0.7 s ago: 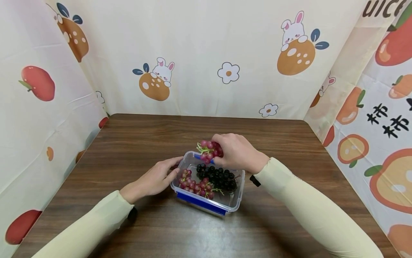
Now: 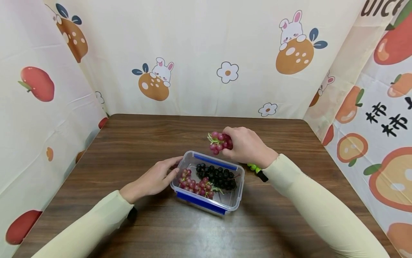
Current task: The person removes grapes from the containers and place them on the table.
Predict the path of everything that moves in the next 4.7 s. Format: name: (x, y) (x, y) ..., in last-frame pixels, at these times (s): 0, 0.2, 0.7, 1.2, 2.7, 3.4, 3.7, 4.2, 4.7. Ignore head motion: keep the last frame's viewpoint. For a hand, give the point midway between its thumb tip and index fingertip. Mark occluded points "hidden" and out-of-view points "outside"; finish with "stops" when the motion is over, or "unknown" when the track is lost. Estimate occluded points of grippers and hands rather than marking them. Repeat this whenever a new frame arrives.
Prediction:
red grape bunch: (223, 143) (226, 143) (233, 139) (237, 139) (255, 137) (262, 138) (264, 138) (267, 139) (270, 142)
right hand: (224, 145) (226, 144) (234, 141) (238, 141) (255, 141) (264, 140) (266, 141) (269, 142) (272, 145)

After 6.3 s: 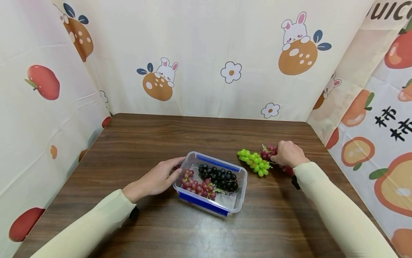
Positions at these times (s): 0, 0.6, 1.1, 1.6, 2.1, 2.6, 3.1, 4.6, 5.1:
right hand: (277, 160) (278, 159) (276, 152) (275, 147) (274, 145) (272, 144) (270, 143) (258, 147) (254, 148)

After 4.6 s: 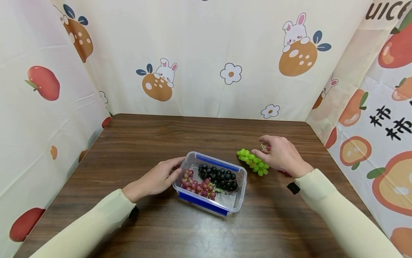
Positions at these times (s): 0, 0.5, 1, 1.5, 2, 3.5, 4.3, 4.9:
right hand: (257, 148) (252, 149) (249, 150) (246, 151) (243, 153) (226, 168) (221, 175) (217, 178)

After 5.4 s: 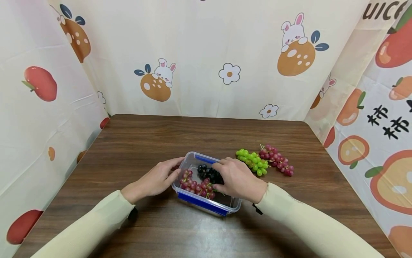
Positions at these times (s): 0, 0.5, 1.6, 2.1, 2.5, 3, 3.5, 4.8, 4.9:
black grape bunch: (212, 175) (212, 175) (205, 173) (205, 173) (204, 173) (205, 173) (207, 175) (214, 166) (215, 166)
right hand: (213, 179) (213, 181) (214, 182) (211, 180) (211, 180) (212, 181) (212, 179) (218, 170) (218, 170)

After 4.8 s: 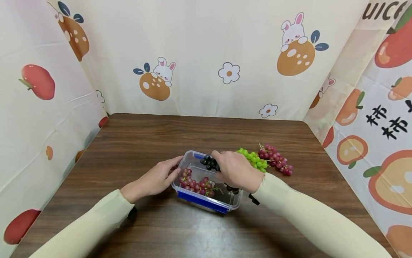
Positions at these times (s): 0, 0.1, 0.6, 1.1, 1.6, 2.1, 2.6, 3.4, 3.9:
black grape bunch: (214, 166) (214, 166) (219, 163) (223, 162) (227, 160) (233, 160) (238, 160) (245, 162) (249, 164)
right hand: (218, 170) (217, 169) (220, 165) (224, 164) (228, 161) (233, 161) (238, 162) (248, 165) (252, 167)

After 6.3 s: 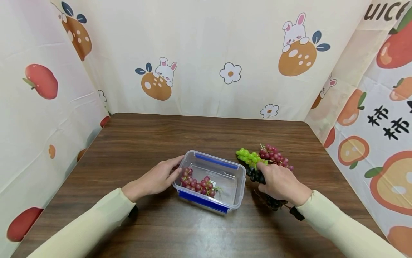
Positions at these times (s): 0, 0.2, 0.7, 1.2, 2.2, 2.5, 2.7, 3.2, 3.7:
black grape bunch: (259, 180) (260, 182) (260, 186) (260, 188) (265, 196) stops
right hand: (262, 182) (262, 184) (262, 186) (261, 188) (258, 183) (256, 176) (255, 175) (249, 172) (238, 170)

